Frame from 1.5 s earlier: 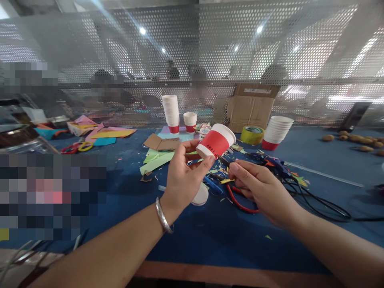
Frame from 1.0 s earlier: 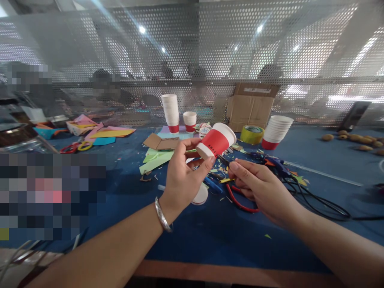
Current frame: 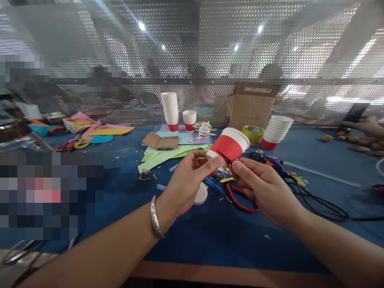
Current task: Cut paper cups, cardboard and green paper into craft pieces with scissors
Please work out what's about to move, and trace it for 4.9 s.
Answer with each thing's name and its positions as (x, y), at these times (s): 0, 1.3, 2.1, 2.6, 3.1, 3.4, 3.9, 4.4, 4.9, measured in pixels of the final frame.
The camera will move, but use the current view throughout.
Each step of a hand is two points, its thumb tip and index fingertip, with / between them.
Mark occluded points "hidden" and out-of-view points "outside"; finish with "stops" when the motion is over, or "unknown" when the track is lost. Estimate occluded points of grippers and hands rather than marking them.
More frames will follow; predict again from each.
left hand: (221, 157)/(212, 154) (224, 160)/(213, 160) (226, 163)/(213, 154) (224, 165)/(215, 155) (225, 164)/(210, 151) (226, 164)/(210, 153) (223, 165)/(210, 151) (219, 164)/(209, 149) (219, 167)/(216, 151)

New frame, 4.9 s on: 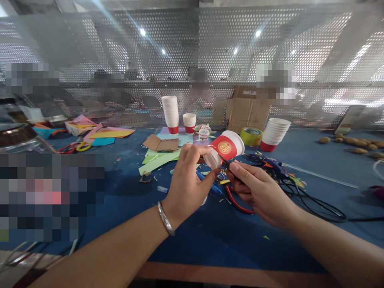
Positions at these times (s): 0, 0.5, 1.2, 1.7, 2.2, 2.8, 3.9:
red and white paper cup: (226, 147) (231, 149) (229, 151) (227, 150) (226, 151) (225, 152) (219, 145)
white paper cup bottom with red edge: (212, 159) (217, 164) (217, 165) (215, 163) (214, 166) (214, 168) (205, 158)
left hand: (218, 169)/(216, 153) (224, 176)/(220, 160) (221, 159)/(215, 160) (224, 165)/(213, 161) (224, 166)/(213, 166) (223, 166)/(213, 166) (208, 153)/(202, 151)

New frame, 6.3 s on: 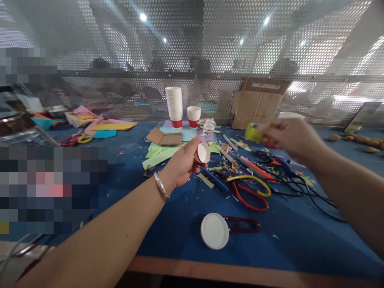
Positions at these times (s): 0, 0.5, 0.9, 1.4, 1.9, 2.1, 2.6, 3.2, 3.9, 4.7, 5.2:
white paper cup bottom with red edge: (203, 153) (198, 150) (196, 148) (209, 150) (210, 148) (207, 145) (197, 141) (205, 145) (207, 143) (211, 146) (207, 144)
shallow white paper cup bottom: (215, 230) (207, 218) (216, 193) (213, 191) stops
large red and yellow scissors: (245, 187) (245, 187) (245, 187) (245, 187) (243, 186) (243, 186) (246, 171) (257, 164) (261, 165) (245, 171) (247, 168)
left hand: (202, 134)/(209, 147) (197, 129)/(203, 142) (193, 133)/(200, 138) (209, 148)/(211, 141) (215, 155)/(212, 138) (215, 153)/(208, 136) (207, 148)/(199, 132) (203, 137)/(204, 133) (213, 153)/(213, 134) (221, 158)/(207, 140) (202, 140)/(208, 137)
right hand: (259, 130)/(264, 138) (212, 204)/(213, 207) (235, 222)/(232, 217) (243, 201)/(241, 201) (250, 188)/(247, 187) (251, 192)/(248, 187) (234, 173)/(235, 170) (241, 164)/(243, 161) (257, 155)/(236, 166) (226, 181)/(229, 169) (231, 171)/(235, 160)

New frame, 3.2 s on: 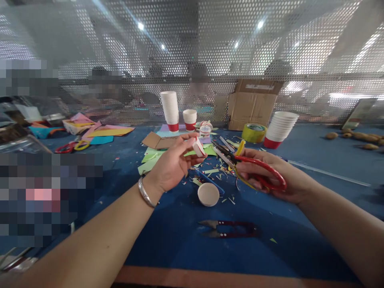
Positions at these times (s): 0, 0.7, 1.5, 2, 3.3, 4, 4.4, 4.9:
white paper cup bottom with red edge: (199, 148) (200, 146) (204, 149) (200, 147) (209, 157) (209, 157) (214, 163) (210, 163)
large red and yellow scissors: (247, 166) (247, 168) (236, 174) (238, 171) (240, 174) stops
left hand: (196, 140)/(198, 136) (207, 156)/(206, 137) (215, 161)/(201, 143) (195, 143)/(201, 140) (202, 152)/(214, 149) (201, 149)/(215, 153) (205, 153)/(220, 160) (203, 151)/(218, 159)
right hand: (235, 167)/(238, 163) (248, 157)/(229, 169) (220, 185)/(224, 172) (226, 174)/(229, 162) (231, 171)/(232, 167) (230, 172)/(233, 170) (231, 172)/(233, 172) (229, 172)/(234, 174)

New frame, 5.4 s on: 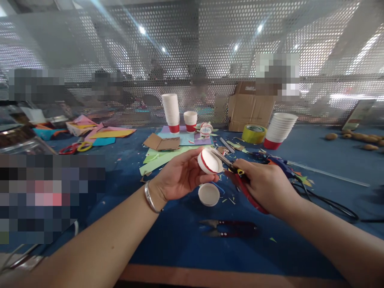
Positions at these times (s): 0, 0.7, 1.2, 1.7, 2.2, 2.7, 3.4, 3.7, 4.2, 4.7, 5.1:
large red and yellow scissors: (239, 177) (240, 174) (241, 176) (241, 176) (240, 176) (239, 176) (243, 170) (244, 169) (246, 169) (239, 173) (241, 177)
left hand: (203, 149)/(216, 158) (207, 157)/(211, 152) (209, 159)/(216, 160) (200, 145)/(216, 161) (202, 146)/(217, 161) (207, 150)/(218, 163) (205, 150)/(212, 151) (209, 159)/(212, 150) (204, 151)/(212, 151) (213, 162)/(218, 159) (211, 161)/(220, 163)
right hand: (231, 172)/(234, 173) (229, 172)/(235, 172) (231, 171)/(237, 173) (229, 171)/(236, 177) (229, 172)/(238, 179) (226, 174)/(236, 180) (223, 173)/(230, 170) (224, 174)/(229, 169) (225, 174)/(233, 179) (226, 178)/(230, 169) (234, 173)/(232, 172)

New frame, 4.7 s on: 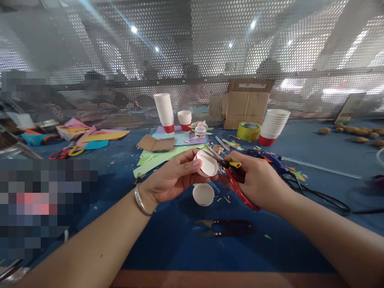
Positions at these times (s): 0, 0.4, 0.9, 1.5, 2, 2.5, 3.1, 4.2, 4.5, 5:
white paper cup bottom with red edge: (206, 164) (206, 167) (202, 164) (203, 157) (210, 165) (205, 164) (205, 171) (180, 148) (183, 149) (201, 165)
shallow white paper cup bottom: (203, 194) (203, 194) (203, 194) (203, 194) (203, 194) (203, 194) (203, 194) (203, 194) (204, 193) (213, 164)
large red and yellow scissors: (232, 172) (234, 175) (235, 178) (235, 173) (236, 175) (236, 176) (237, 179) (226, 197) (221, 205) (229, 178)
left hand: (204, 162)/(211, 159) (201, 161)/(212, 162) (194, 149)/(213, 163) (199, 149)/(205, 154) (204, 157)/(213, 158) (197, 153)/(213, 161) (197, 158)/(216, 170) (177, 140)/(182, 140) (179, 143)/(184, 140) (199, 158)/(209, 152)
right hand: (220, 177)/(224, 168) (228, 172)/(226, 171) (225, 171)/(229, 173) (222, 171)/(230, 170) (227, 170)/(232, 173) (226, 171)/(231, 172) (236, 171)/(228, 170) (213, 197)/(215, 195) (221, 200)/(211, 201) (223, 178)/(217, 174)

